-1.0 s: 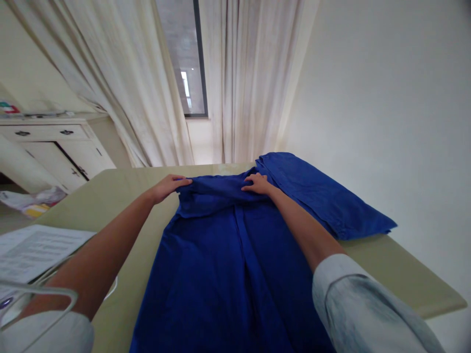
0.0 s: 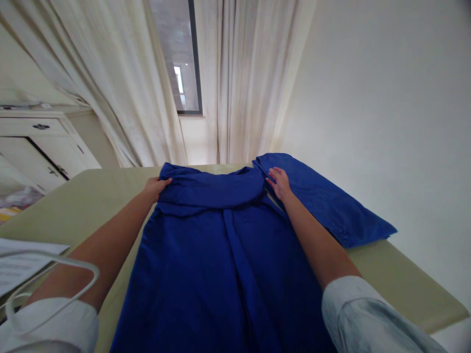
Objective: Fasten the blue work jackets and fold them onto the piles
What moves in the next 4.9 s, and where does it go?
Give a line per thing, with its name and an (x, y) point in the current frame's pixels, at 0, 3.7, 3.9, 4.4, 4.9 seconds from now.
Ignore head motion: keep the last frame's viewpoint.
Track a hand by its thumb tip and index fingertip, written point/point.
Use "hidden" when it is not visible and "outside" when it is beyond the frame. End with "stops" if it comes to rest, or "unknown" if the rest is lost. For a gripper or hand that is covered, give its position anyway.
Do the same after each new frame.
blue work jacket with yellow stripes: (219, 255) (204, 287) (245, 277) (318, 170) (313, 187)
pile of folded blue work clothes: (324, 203) (324, 203) (324, 203) (324, 203) (309, 202)
left hand: (177, 180)/(169, 180) (156, 291)/(152, 270) (195, 272)/(194, 261) (319, 201)/(310, 202) (285, 197)/(281, 196)
right hand: (266, 169)/(269, 168) (263, 214)/(274, 201) (305, 184)/(318, 166) (311, 128)/(329, 121) (302, 222)/(316, 199)

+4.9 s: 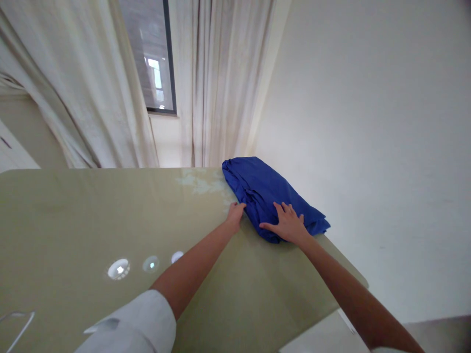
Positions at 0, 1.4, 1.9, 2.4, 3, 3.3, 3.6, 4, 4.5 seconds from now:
blue work jacket with yellow stripes: (271, 191) (252, 186) (182, 182) (169, 179) (84, 178) (83, 177) (187, 250) (194, 266) (203, 338)
pile of folded blue work clothes: (265, 206) (249, 204) (185, 202) (160, 198) (62, 200) (5, 220) stops
left hand: (248, 201)/(245, 200) (233, 202)/(231, 202) (141, 187)/(130, 179) (135, 213)/(154, 200) (128, 193)/(128, 179) (137, 173)/(138, 173) (215, 305)/(226, 265) (143, 227)/(143, 217) unknown
right hand: (260, 224)/(273, 202) (264, 211)/(274, 215) (146, 234)/(153, 217) (212, 193)/(211, 182) (160, 225)/(157, 205) (214, 219)/(206, 214) (231, 210)/(226, 213) (255, 231)/(253, 216) (321, 287)/(299, 260)

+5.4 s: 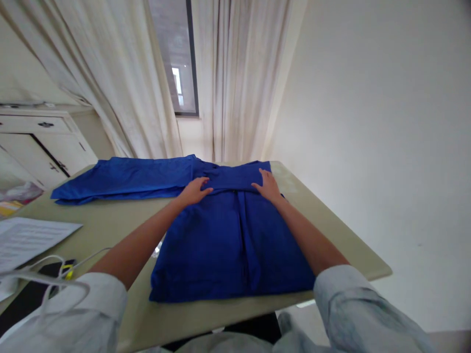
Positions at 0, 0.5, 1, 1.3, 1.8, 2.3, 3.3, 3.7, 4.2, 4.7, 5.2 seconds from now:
blue work jacket with yellow stripes: (232, 233) (229, 258) (236, 252) (239, 253) (237, 253) (236, 248) (237, 251) (237, 249) (235, 240) (230, 241) (238, 234)
left hand: (211, 188)/(207, 175) (219, 222)/(217, 215) (240, 206)/(238, 206) (246, 208)/(248, 205) (245, 209)/(250, 209) (148, 160)/(148, 155) (230, 202)/(233, 196) (230, 203)/(232, 197) (228, 208)/(230, 200) (231, 208)/(232, 197) (233, 198)/(235, 190)
right hand: (252, 182)/(261, 167) (231, 204)/(234, 192) (242, 183)/(238, 179) (277, 174)/(278, 171) (239, 188)/(234, 178) (324, 196)/(338, 192) (230, 231)/(230, 232) (241, 326)/(238, 320) (244, 179)/(246, 181) (234, 173)/(234, 170) (237, 264)/(236, 238)

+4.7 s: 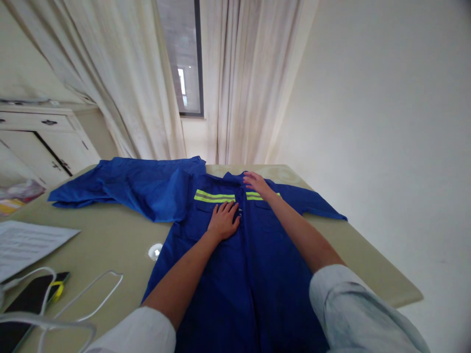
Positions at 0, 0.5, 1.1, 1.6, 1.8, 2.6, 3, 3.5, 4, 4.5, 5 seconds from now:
blue work jacket with yellow stripes: (239, 255) (248, 248) (245, 245) (245, 242) (246, 250) (240, 237) (242, 235) (238, 230) (247, 256) (244, 256) (243, 256)
left hand: (239, 217)/(240, 205) (241, 206)/(243, 197) (243, 256)/(244, 233) (242, 337)/(250, 286) outside/(251, 301) (230, 179)/(230, 170) (230, 175)/(228, 174) (232, 176)/(233, 174) (238, 221)/(241, 221) outside/(254, 326) outside
right hand: (243, 179)/(242, 176) (248, 283)/(246, 252) (262, 264)/(256, 254) (266, 316)/(256, 303) (265, 343)/(272, 340) (251, 175)/(254, 171) (239, 183)/(242, 184) (248, 175)/(252, 167) (259, 242)/(255, 234) (268, 326)/(262, 311) outside

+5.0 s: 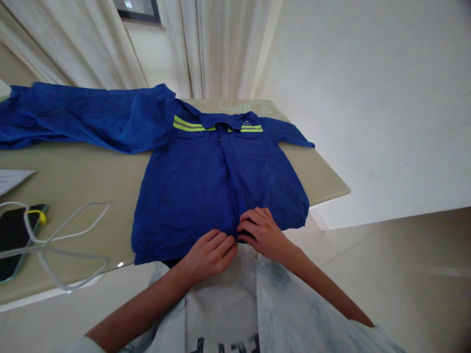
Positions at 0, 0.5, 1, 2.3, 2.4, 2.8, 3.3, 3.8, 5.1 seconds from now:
blue work jacket with yellow stripes: (223, 178) (224, 183) (223, 183) (226, 193) (223, 194) (220, 194) (223, 194) (219, 193) (219, 193)
left hand: (233, 247)/(233, 249) (237, 246)/(239, 244) (238, 244)/(239, 242) (182, 174)/(184, 172) (139, 139)/(137, 139) unknown
right hand: (238, 235)/(239, 232) (239, 238)/(243, 234) (239, 233)/(245, 231) (236, 140)/(234, 140) (243, 142)/(241, 141) (243, 147)/(243, 147) (249, 135)/(248, 137) (253, 136)/(260, 131) (299, 127)/(298, 134)

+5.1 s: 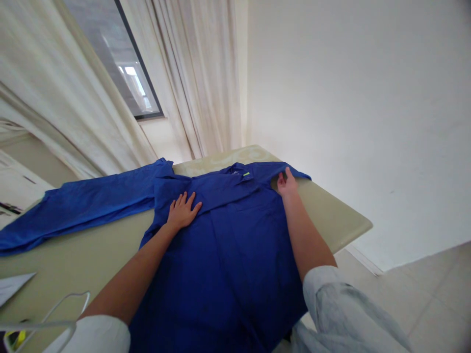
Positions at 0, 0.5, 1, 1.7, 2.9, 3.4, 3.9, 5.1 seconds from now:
blue work jacket with yellow stripes: (221, 255) (224, 263) (220, 262) (221, 254) (223, 256) (197, 238) (201, 201) (211, 216)
left hand: (201, 204)/(194, 194) (172, 192)/(181, 188) (162, 186)/(163, 185) unknown
right hand: (285, 166)/(287, 171) (236, 197)/(224, 188) (235, 202)/(228, 197) (240, 191)/(246, 180) (321, 272)/(322, 272) (305, 197)/(316, 208) (235, 165)/(239, 168) (183, 281)/(176, 251)

